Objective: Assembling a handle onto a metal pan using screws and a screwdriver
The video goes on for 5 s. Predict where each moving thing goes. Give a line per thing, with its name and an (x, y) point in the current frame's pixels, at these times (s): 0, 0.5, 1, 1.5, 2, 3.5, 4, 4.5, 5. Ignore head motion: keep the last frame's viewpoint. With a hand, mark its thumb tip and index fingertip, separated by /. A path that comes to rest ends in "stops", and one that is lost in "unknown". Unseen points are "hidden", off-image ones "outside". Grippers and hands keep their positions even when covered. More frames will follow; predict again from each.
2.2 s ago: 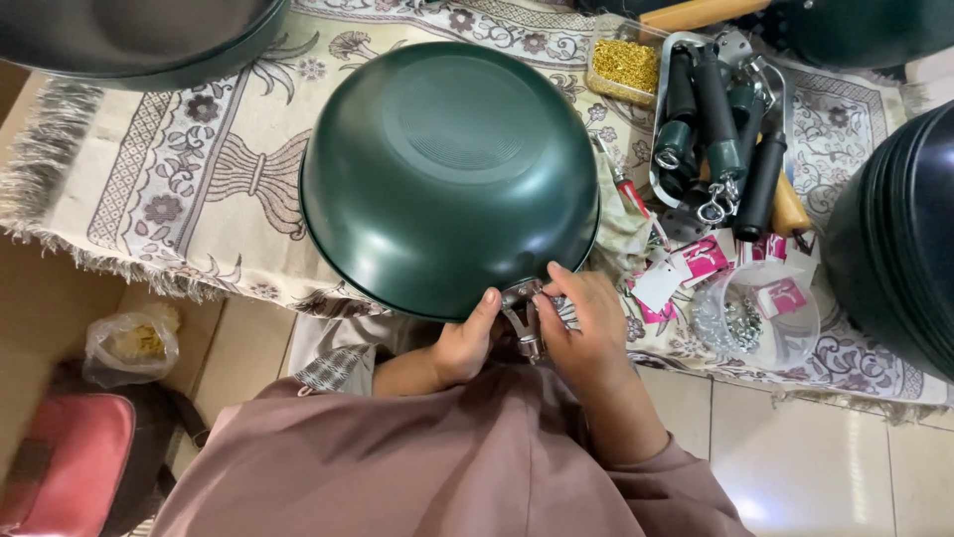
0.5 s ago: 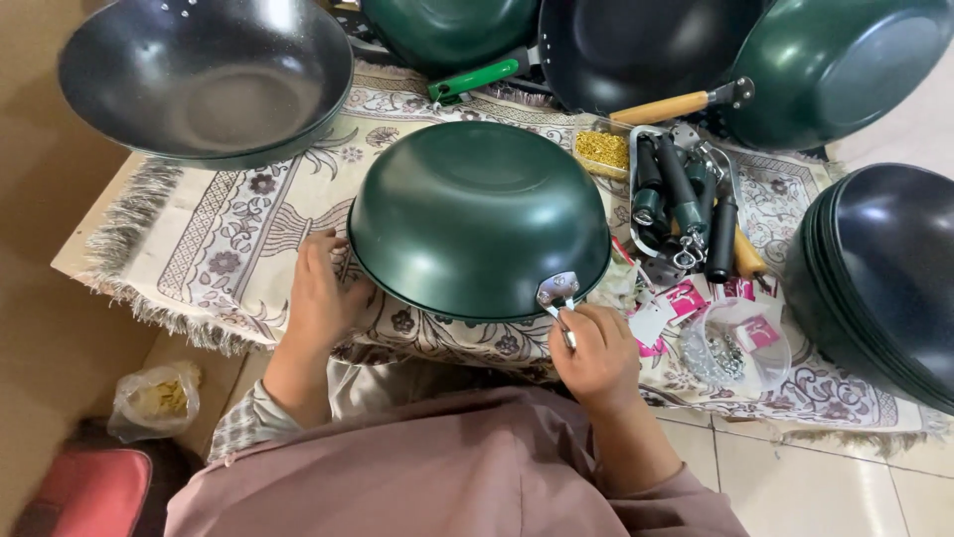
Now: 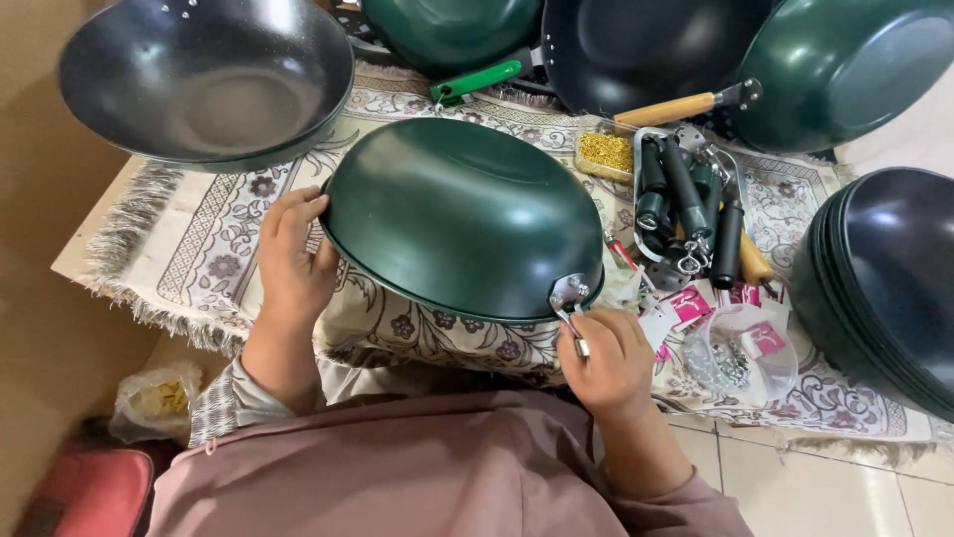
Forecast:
green wok with black interior and metal bracket: (464, 219) (459, 229) (451, 239) (461, 241) (482, 221) (487, 209) (457, 224) (441, 217) (449, 208)
left hand: (339, 220)/(329, 199) (340, 244)/(325, 225) (360, 251)/(336, 231) (390, 264)/(352, 234) (401, 227)/(341, 165) (379, 147)/(366, 102) (372, 183)/(365, 144) (419, 303)/(408, 258) (418, 321)/(391, 274)
right hand: (567, 316)/(572, 313) (561, 318)/(570, 320) (542, 359)/(569, 332) (579, 321)/(595, 290) (584, 289)/(625, 257) (563, 285)/(577, 325) (550, 285)/(552, 318) (551, 309)/(539, 306) (600, 322)/(597, 303)

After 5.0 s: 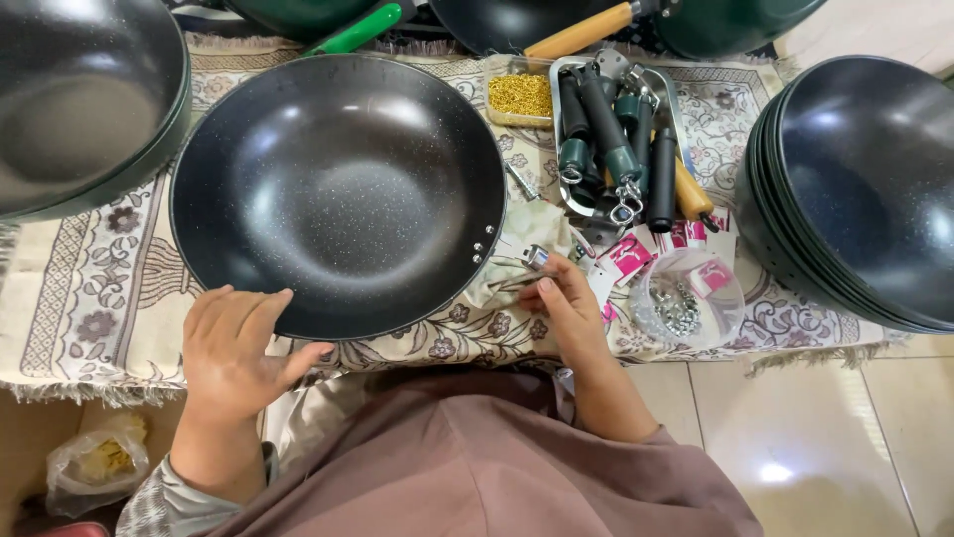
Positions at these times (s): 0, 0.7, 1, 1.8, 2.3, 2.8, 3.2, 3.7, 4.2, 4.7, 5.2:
green wok with black interior and metal bracket: (338, 197) (317, 215) (345, 209) (351, 201) (342, 218) stops
left hand: (333, 337)/(288, 290) (449, 407)/(453, 380) (488, 343)/(498, 348) (502, 319)/(516, 308) (505, 317)/(530, 302) (626, 365)/(648, 349) (636, 363)/(654, 332) (638, 365)/(656, 336) (635, 366)/(652, 336) (608, 393)/(630, 374) (567, 400)/(582, 387)
right hand: (547, 283)/(543, 261) (505, 288)/(512, 260) (490, 334)/(498, 306) (527, 330)/(535, 299) (609, 362)/(616, 339) (710, 312)/(704, 298) (685, 312)/(678, 303) (688, 305)/(675, 298) (677, 308)/(677, 313) (686, 307)/(672, 292) (691, 303)/(673, 299)

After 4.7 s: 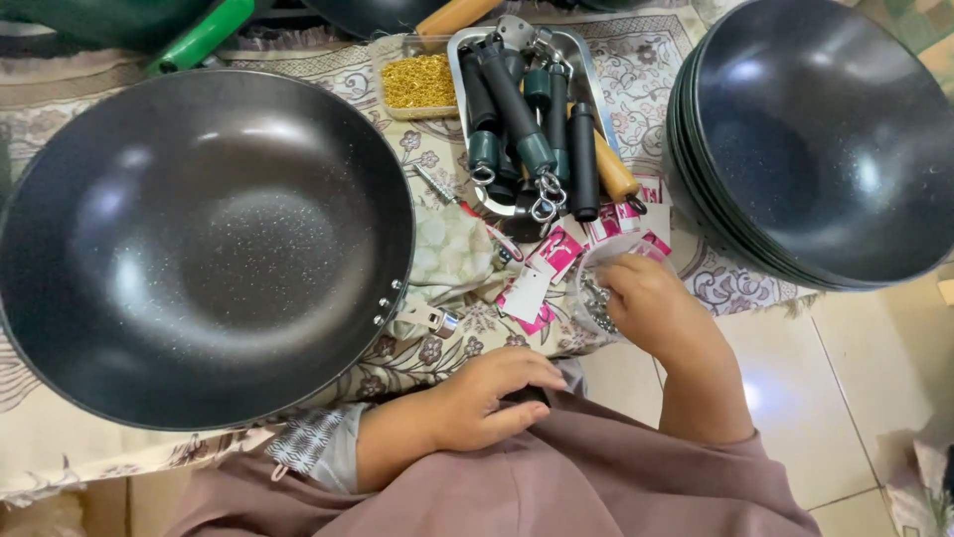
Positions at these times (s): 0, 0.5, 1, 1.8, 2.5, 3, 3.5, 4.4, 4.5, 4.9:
green wok with black interior and metal bracket: (206, 249) (206, 249) (206, 249) (230, 245) (225, 245) (187, 265) (210, 247) (214, 255) stops
small silver nut: hidden (603, 289) (599, 277) (444, 325) hidden hidden hidden hidden hidden hidden
left hand: (539, 411)/(558, 388) (495, 428)/(510, 410) (457, 358)/(464, 353) (421, 448)/(424, 403) (284, 424)/(280, 400) (300, 434)/(294, 406) (447, 386)/(451, 364) (432, 312)/(445, 295) (433, 318)/(441, 299) (422, 304)/(438, 295)
right hand: (615, 293)/(600, 279) (619, 292)/(600, 290) (602, 284)/(593, 268) (443, 338)/(434, 312) (440, 325)/(454, 309) (426, 316)/(439, 287) (441, 306)/(457, 264) (443, 312)/(453, 283) (447, 311)/(457, 282) (456, 309)/(465, 278)

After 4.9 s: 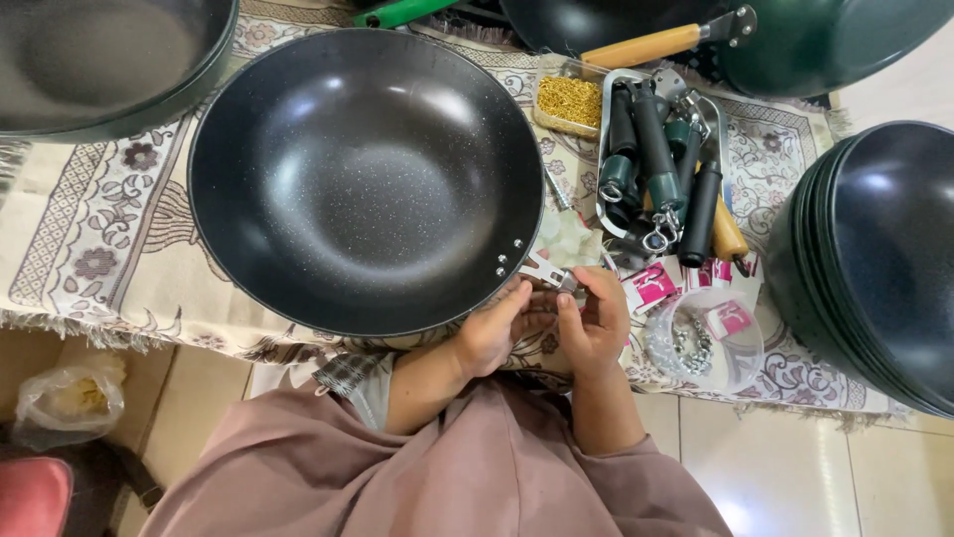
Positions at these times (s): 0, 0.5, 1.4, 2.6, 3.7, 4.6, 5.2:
left hand: (529, 281)/(543, 278) (538, 275)/(558, 260) (543, 277)/(559, 276) (525, 317)/(535, 310) (503, 306)/(514, 319) (559, 311)/(543, 293) (535, 316)/(539, 299)
right hand: (561, 294)/(579, 269) (570, 292)/(583, 269) (560, 293)/(581, 265) (529, 330)/(548, 310) (513, 331)/(538, 312) (529, 307)/(562, 283) (569, 329)/(576, 314)

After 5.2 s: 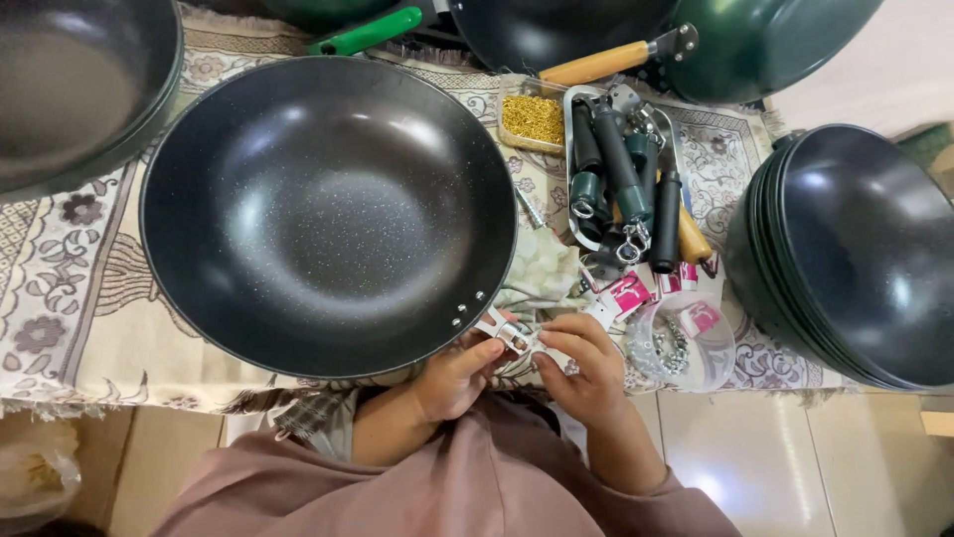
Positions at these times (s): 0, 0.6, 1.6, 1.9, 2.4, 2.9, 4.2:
dark handle with green cap and ring: (619, 166) (619, 166) (620, 141) (623, 143) (633, 157) (620, 162) (613, 168)
left hand: (499, 340)/(501, 322) (502, 353)/(513, 319) (498, 360)/(509, 329) (495, 361)/(507, 332) (494, 358)/(503, 327) (508, 363)/(510, 337) (486, 367)/(501, 336)
right hand: (534, 351)/(539, 335) (668, 293)/(675, 267) (621, 210)/(631, 164) (635, 203)/(640, 164) (649, 214)/(653, 174) (632, 237)/(651, 194) (633, 259)/(644, 217)

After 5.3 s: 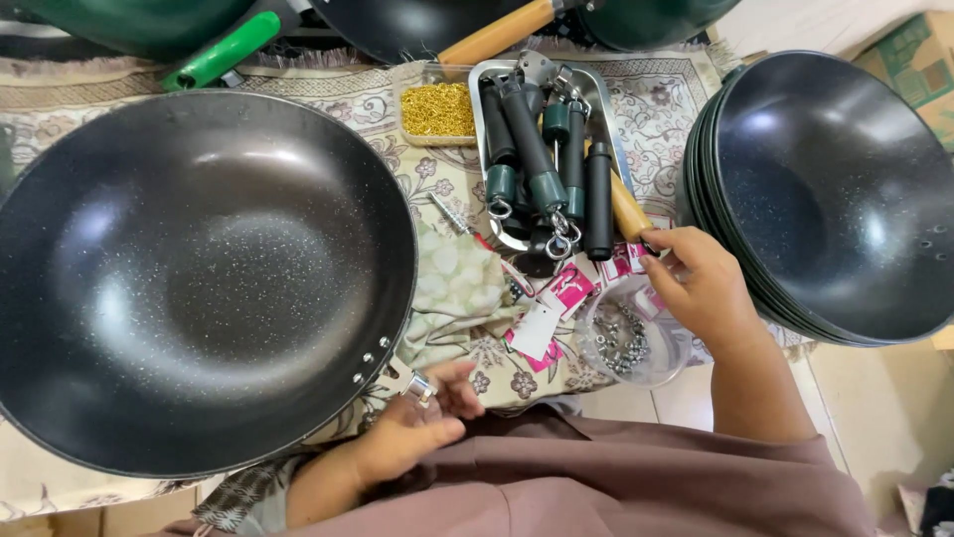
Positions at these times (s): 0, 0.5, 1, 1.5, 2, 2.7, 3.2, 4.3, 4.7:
green wok with black interior and metal bracket: (198, 283) (198, 283) (198, 283) (198, 283) (198, 283) (190, 295) (201, 281) (214, 266) (211, 270)
plain black pan handle: (598, 201) (598, 201) (601, 204) (621, 209) (623, 369) (547, 413) (529, 426) (557, 426) (526, 415)
left hand: (455, 433)/(471, 366) (493, 454)/(522, 422) (484, 454)/(512, 420) (491, 467)/(515, 434) (473, 460)/(491, 435) (406, 413)/(422, 393) (419, 392)/(431, 368) (413, 375)/(435, 352) (409, 381)/(426, 379)
right hand: (650, 263)/(648, 238) (638, 268)/(640, 239) (596, 267)/(609, 211) (639, 237)/(639, 204) (670, 427)/(663, 366) (604, 456)/(585, 401) (573, 469)/(550, 408) (591, 441)/(567, 411) (569, 442)/(554, 403)

